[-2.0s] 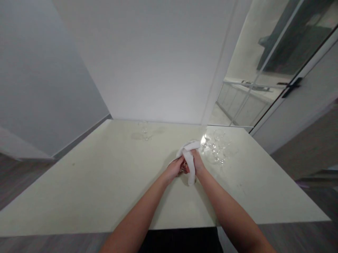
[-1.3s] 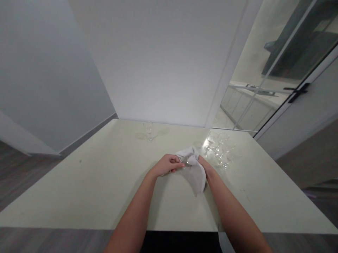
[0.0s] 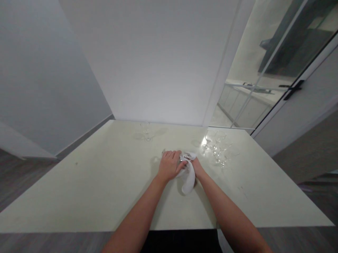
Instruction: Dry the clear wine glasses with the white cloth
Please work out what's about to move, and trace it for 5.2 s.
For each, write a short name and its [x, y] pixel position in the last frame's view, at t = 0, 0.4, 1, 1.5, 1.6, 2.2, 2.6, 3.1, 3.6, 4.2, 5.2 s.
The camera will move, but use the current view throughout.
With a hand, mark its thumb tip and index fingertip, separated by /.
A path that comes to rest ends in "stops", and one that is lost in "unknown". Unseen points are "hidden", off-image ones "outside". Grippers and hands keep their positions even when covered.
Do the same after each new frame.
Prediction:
white cloth: [189, 174] [190, 177] [191, 175] [191, 174] [190, 176] [190, 177] [183, 166] [183, 172] [182, 179] [181, 176] [177, 171]
clear wine glass: [181, 158] [181, 159] [182, 159] [183, 160] [182, 159] [179, 160] [168, 150] [175, 152] [175, 155] [175, 152] [170, 156]
left hand: [185, 161]/[181, 153] [186, 164]/[180, 156] [187, 164]/[181, 156] [188, 164]/[184, 155] [188, 164]/[184, 156] [186, 161]/[180, 160] [177, 149]/[171, 146] [176, 150]/[176, 146] [178, 151]/[181, 148] [178, 151]/[178, 146] [164, 141]/[173, 148]
right hand: [183, 158]/[182, 159] [181, 160]/[180, 160] [182, 160]/[181, 160] [183, 160]/[182, 158] [182, 159]/[181, 159] [180, 164]/[178, 162] [182, 156]/[181, 152] [178, 163]/[177, 161] [174, 168]/[171, 166] [176, 163]/[173, 161] [173, 175]/[172, 170]

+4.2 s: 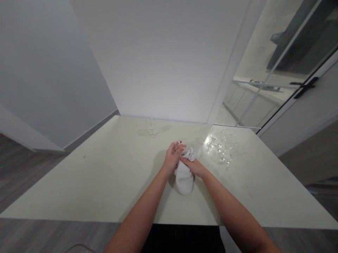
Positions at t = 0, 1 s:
left hand: [183, 147]/[182, 143] [168, 138]/[177, 145]
right hand: [180, 160]/[177, 158] [177, 172]/[176, 166]

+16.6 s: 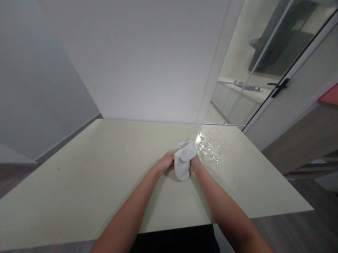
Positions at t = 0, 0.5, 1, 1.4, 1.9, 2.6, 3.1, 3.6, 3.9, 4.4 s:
white cloth: [184, 160] [183, 159] [183, 159] [183, 159] [184, 160] [184, 167] [180, 169] [182, 168] [180, 169] hidden
clear wine glass: [183, 153] [183, 153] [183, 153] [182, 153] [183, 153] [174, 158] [172, 160] [175, 155] stops
left hand: [181, 155]/[182, 160] [182, 161]/[185, 158] [181, 161]/[183, 162] [182, 161]/[182, 162] [182, 158]/[180, 164] [179, 162]/[175, 157] [177, 159]/[171, 160] [180, 155]/[177, 150] [177, 153]/[173, 157] [178, 154]/[175, 154]

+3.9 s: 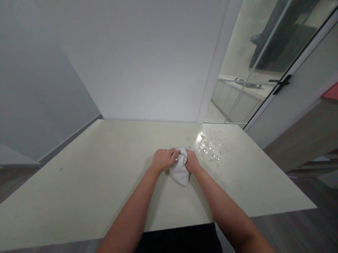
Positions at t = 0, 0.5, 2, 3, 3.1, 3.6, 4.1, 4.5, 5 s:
white cloth: [181, 169] hidden [183, 173] [175, 163] [174, 164] [180, 176] [178, 175] [177, 174] [177, 172]
clear wine glass: [175, 157] [175, 156] [174, 156] [170, 147] [172, 148] [174, 150] [175, 149] [171, 149] [174, 148]
left hand: [177, 153]/[174, 156] [178, 153]/[175, 154] [183, 158]/[178, 153] [170, 144]/[173, 144] [172, 145]/[176, 146] [173, 146]/[176, 144] [171, 144]/[176, 142] [173, 146]/[171, 144] [174, 146]/[173, 143]

